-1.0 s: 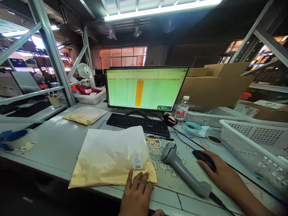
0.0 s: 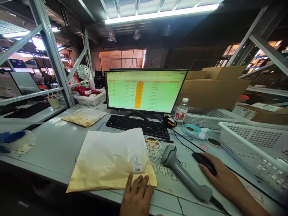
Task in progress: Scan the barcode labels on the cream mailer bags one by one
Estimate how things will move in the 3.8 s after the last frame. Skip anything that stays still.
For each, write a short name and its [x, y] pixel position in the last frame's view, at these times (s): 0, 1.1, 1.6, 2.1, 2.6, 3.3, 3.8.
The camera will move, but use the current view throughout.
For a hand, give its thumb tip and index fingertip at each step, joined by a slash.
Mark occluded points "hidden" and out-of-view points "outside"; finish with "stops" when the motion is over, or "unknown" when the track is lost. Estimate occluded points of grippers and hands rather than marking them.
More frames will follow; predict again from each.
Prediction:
cream mailer bag with barcode label: [112, 161] [112, 161] [112, 161] [112, 161] [112, 161] [112, 161] [125, 162]
left hand: [159, 210]/[151, 190] outside/[152, 191] outside/[153, 192] [158, 212]/[152, 192] outside/[153, 194] [161, 142]/[154, 140] [130, 130]/[122, 129]

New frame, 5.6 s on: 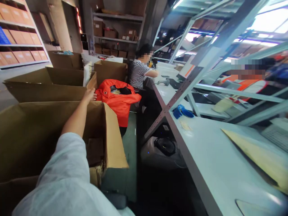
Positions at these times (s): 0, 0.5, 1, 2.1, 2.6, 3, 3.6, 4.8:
cream mailer bag with barcode label: [259, 155] [259, 155] [268, 160] outside hidden hidden hidden hidden
left hand: [98, 85]/[99, 93] [231, 155]/[231, 151] outside unknown

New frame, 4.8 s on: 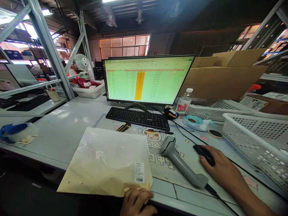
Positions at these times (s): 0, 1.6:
left hand: [155, 212]/[151, 210] outside

